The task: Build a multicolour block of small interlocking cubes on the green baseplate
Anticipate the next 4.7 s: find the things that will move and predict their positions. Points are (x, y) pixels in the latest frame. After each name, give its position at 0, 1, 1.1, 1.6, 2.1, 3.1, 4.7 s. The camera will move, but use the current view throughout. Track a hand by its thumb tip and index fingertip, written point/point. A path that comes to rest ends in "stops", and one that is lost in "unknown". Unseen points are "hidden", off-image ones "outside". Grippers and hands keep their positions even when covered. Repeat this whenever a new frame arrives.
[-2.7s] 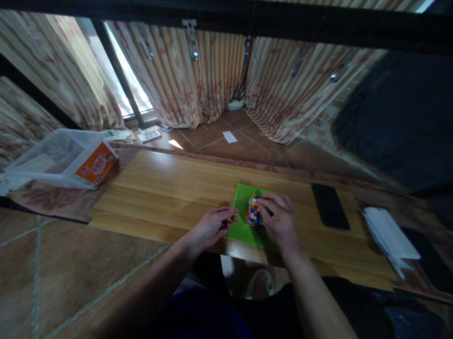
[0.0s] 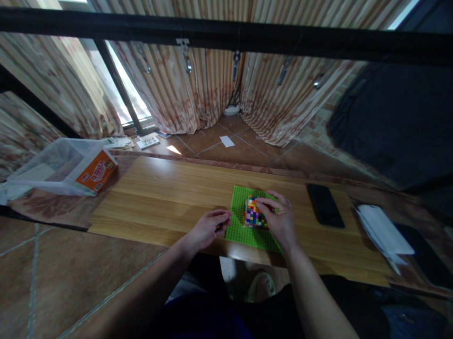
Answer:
left hand: (231, 216)/(231, 217) (232, 216)/(228, 220) (231, 215)/(228, 220) (229, 214)/(227, 219) (228, 219)/(225, 224) (227, 215)/(225, 218) (230, 219)/(231, 217)
right hand: (258, 203)/(257, 201) (255, 202)/(256, 198) (257, 202)/(257, 198) (232, 224)/(230, 217) (230, 223)/(227, 224) (265, 204)/(262, 202) unknown

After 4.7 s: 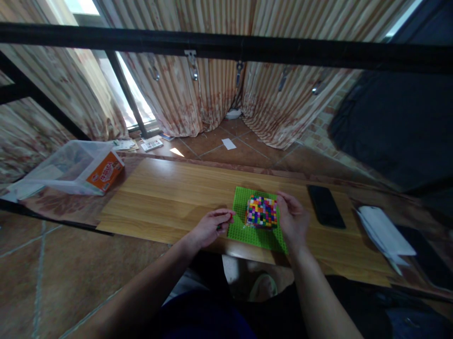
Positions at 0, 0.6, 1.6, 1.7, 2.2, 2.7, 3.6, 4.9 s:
left hand: (233, 218)/(233, 216) (229, 219)/(233, 212) (226, 216)/(232, 212) (226, 216)/(232, 212) (226, 216)/(232, 212) (227, 217)/(233, 212) (227, 217)/(233, 212) (225, 209)/(234, 211)

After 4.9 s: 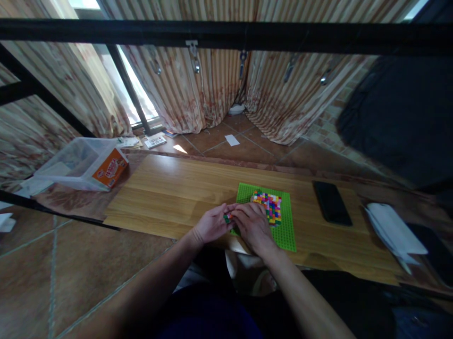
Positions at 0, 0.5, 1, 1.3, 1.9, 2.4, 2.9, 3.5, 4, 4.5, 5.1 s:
left hand: (227, 205)/(236, 207) (237, 215)/(236, 217) (235, 215)/(233, 217) (234, 212)/(234, 213) (234, 212)/(234, 213) (234, 211)/(234, 214) (235, 213)/(235, 214) (234, 211)/(234, 214) (235, 215)/(233, 218) (233, 210)/(234, 216) (234, 210)/(235, 216)
right hand: (233, 217)/(229, 216) (238, 216)/(236, 217) (238, 215)/(235, 217) (264, 203)/(256, 197) (273, 200)/(271, 198) (269, 200)/(270, 196) (267, 200)/(269, 195) (275, 200)/(272, 198) (237, 218)/(233, 212) (259, 208)/(256, 205) (283, 200)/(282, 193)

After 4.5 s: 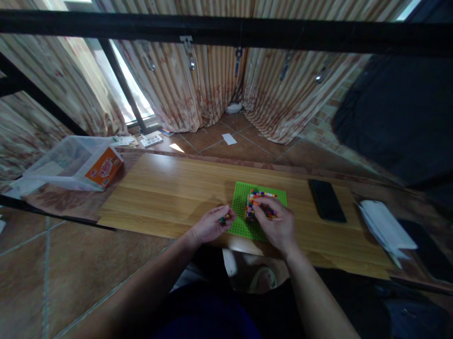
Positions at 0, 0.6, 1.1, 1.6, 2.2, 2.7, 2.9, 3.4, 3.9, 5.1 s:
left hand: (230, 209)/(231, 215) (230, 209)/(232, 215) (230, 209)/(232, 215) (230, 209)/(232, 215) (226, 203)/(233, 210) (217, 196)/(235, 203) (217, 196)/(235, 203) (217, 196)/(238, 203) (219, 197)/(238, 204) (221, 199)/(238, 205)
right hand: (256, 207)/(253, 204) (279, 198)/(278, 192) (270, 199)/(269, 197) (267, 201)/(269, 196) (266, 200)/(270, 190) (256, 207)/(252, 203) (233, 219)/(229, 217) (230, 217)/(230, 218) (274, 200)/(269, 196) (270, 199)/(272, 194)

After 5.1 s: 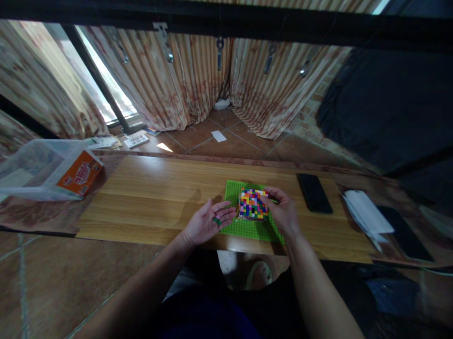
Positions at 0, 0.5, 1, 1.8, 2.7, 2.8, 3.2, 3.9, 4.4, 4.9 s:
right hand: (261, 196)/(263, 191) (270, 195)/(273, 188) (219, 225)/(217, 222) (269, 196)/(266, 195) (263, 197)/(265, 190) (262, 197)/(264, 191) (267, 196)/(268, 190) (216, 218)/(215, 221) (271, 196)/(268, 195) (267, 198)/(264, 195)

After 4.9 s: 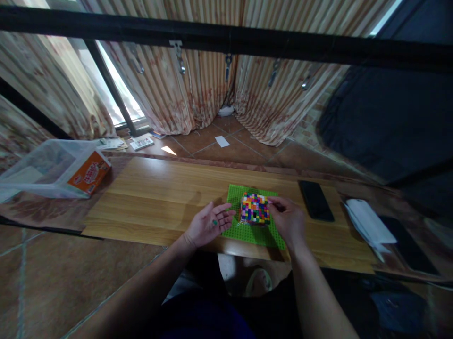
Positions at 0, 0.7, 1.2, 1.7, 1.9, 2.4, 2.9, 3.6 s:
left hand: (213, 203)/(230, 206) (215, 203)/(231, 207) (216, 203)/(231, 207) (209, 199)/(228, 204) (210, 198)/(233, 204) (223, 207)/(240, 211) (224, 215)/(226, 214) (224, 219)/(227, 218)
right hand: (269, 203)/(266, 200) (270, 203)/(266, 201) (267, 204)/(268, 196) (271, 203)/(273, 195) (258, 217)/(256, 212) (241, 232)/(237, 227) (263, 207)/(256, 205) (256, 203)/(251, 204)

